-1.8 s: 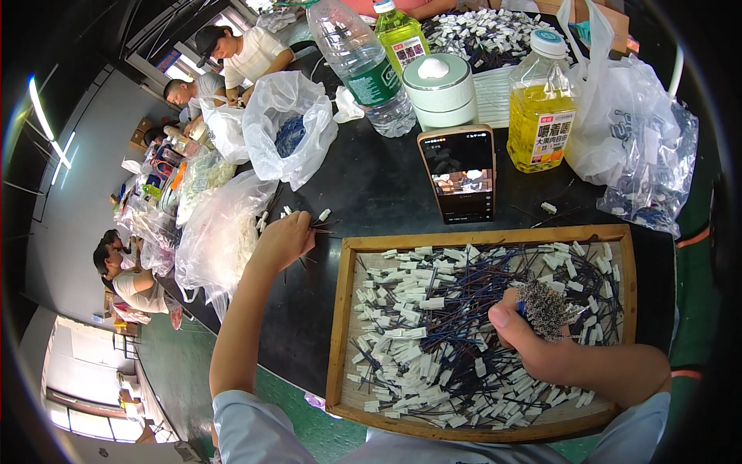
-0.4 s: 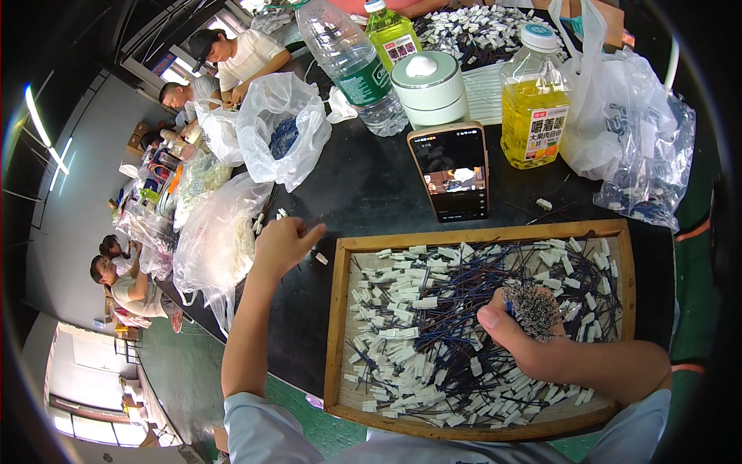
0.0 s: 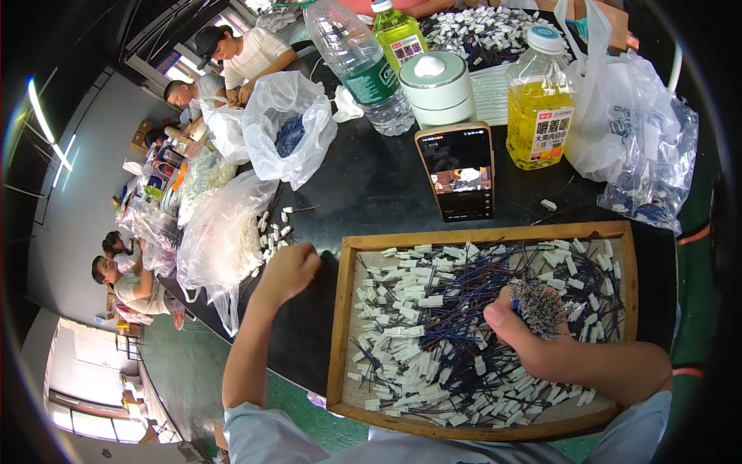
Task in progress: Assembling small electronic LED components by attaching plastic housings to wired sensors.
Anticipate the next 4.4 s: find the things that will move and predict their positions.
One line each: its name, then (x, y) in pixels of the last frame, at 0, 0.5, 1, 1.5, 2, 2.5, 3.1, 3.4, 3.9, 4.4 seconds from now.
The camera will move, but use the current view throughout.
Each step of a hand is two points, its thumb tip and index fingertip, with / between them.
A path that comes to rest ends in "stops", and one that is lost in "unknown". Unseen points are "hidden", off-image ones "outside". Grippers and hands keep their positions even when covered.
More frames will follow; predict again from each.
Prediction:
bunch of white housings with brown wires: (274, 238) (274, 238) (274, 238) (274, 238) (274, 238) (274, 238) (274, 238) (279, 251) (286, 253) (289, 251)
left hand: (316, 254)/(309, 261) (279, 218)/(288, 204) (280, 222)/(272, 220) (248, 209)/(257, 222) (260, 257)/(264, 257) (279, 263)/(270, 260) (267, 258)/(268, 269) (282, 258)/(281, 253) (294, 263)/(284, 245) (294, 261)/(281, 251)

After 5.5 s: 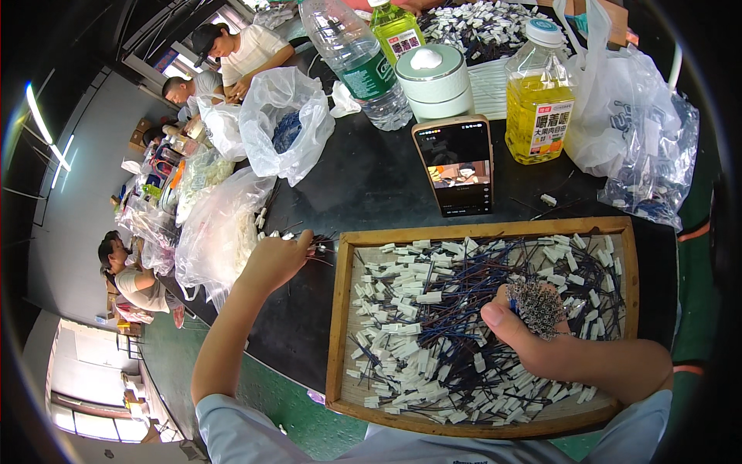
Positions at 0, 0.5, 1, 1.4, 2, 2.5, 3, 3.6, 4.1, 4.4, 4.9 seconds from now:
bundle of blue wires with metal terminals: (536, 306) (534, 307) (531, 305) (535, 304) (536, 303) (536, 303) (534, 281) (542, 348) (558, 346) (546, 321) (556, 313)
bunch of white housings with brown wires: (314, 246) (321, 245) (316, 246) (279, 245) (319, 225) (337, 226) (327, 220) (429, 297) (430, 322) (449, 344) (377, 263)
left hand: (309, 254)/(301, 243) (319, 259)/(308, 246) (314, 254)/(305, 247) (269, 228)/(278, 234) (302, 200)/(318, 209) (328, 203)/(342, 214) (327, 186)/(335, 190) (424, 312)/(440, 299) (443, 343)/(435, 312) (462, 356)/(462, 324) (363, 266)/(387, 261)
right hand: (479, 314)/(498, 335) (480, 315)/(495, 334) (477, 316)/(494, 339) (479, 315)/(490, 336) (480, 312)/(489, 335) (479, 312)/(493, 335) (500, 286)/(486, 301) (486, 344)/(492, 326) (480, 364)/(487, 334) (478, 349)/(482, 334) (492, 309)/(504, 325)

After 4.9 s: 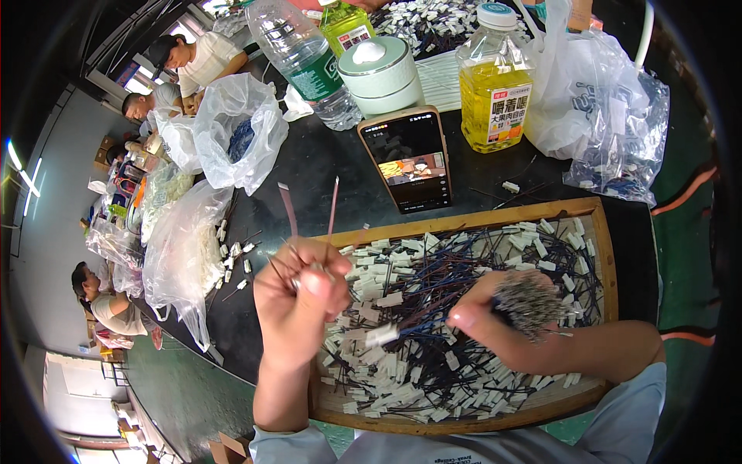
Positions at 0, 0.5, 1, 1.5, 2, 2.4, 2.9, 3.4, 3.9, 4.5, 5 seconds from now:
bundle of blue wires with metal terminals: (527, 304) (517, 332) (516, 336) (506, 343) (516, 309) (525, 320) (530, 325) (521, 328) (537, 284) (514, 286) (517, 336)
bunch of white housings with brown wires: (306, 276) (372, 305) (362, 320) (394, 356) (332, 284) (361, 333) (362, 337) (389, 368) (326, 307) (326, 294) (347, 318)
left hand: (313, 274)/(341, 266) (374, 301)/(405, 276) (377, 323)/(407, 295) (439, 344)/(446, 319) (351, 279)/(351, 236) (406, 329)/(419, 295) (405, 334)/(425, 301) (440, 345)/(441, 323) (359, 295)/(380, 277) (306, 242)/(330, 267) (338, 310)/(374, 315)
right hand: (457, 307)/(472, 321) (450, 341)/(455, 318) (449, 349)/(452, 335) (446, 364)/(442, 344) (467, 315)/(478, 292) (453, 329)/(460, 311) (449, 340)/(461, 326) (449, 341)/(448, 329) (460, 302)/(460, 298) (469, 295)/(459, 295) (448, 338)/(454, 317)

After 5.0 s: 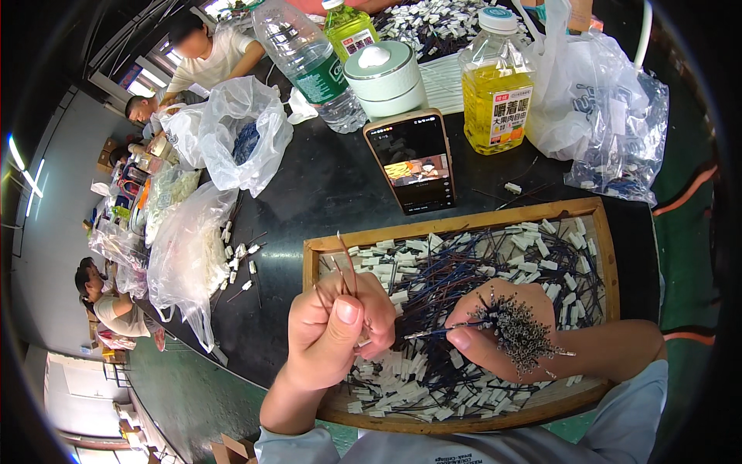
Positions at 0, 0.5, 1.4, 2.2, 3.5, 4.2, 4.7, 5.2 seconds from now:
bundle of blue wires with metal terminals: (519, 333) (520, 334) (508, 338) (561, 286) (522, 358) (513, 375) (503, 376) (524, 319)
bunch of white housings with brown wires: (354, 316) (369, 334) (399, 353) (310, 271) (376, 337) (387, 351) (412, 364) (356, 316)
left hand: (345, 307)/(380, 313) (365, 307)/(394, 250) (408, 335)/(403, 293) (295, 233)/(306, 242) (393, 364)/(376, 317) (429, 371)/(395, 327) (445, 370)/(422, 343) (381, 301)/(366, 292)
right hand: (452, 336)/(458, 315) (454, 334)/(460, 319) (453, 343)/(454, 329) (510, 282)/(496, 298) (453, 364)/(455, 350) (454, 372)/(436, 367) (466, 386)/(443, 354) (455, 331)/(460, 317)

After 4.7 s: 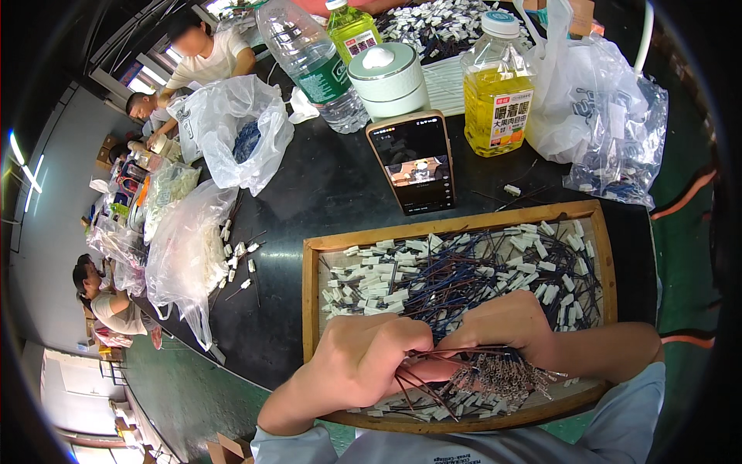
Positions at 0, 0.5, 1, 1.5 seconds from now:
bundle of blue wires with metal terminals: (501, 375) (522, 318) (520, 316) (514, 354)
bunch of white housings with brown wires: (412, 362) (357, 314) (351, 288) (368, 337)
left hand: (444, 368)/(421, 340) (381, 299)/(366, 290) (328, 256)/(386, 268) (392, 335)/(381, 302)
right hand: (465, 384)/(442, 352) (454, 330)/(459, 316) (460, 314)/(472, 289) (447, 352)/(448, 337)

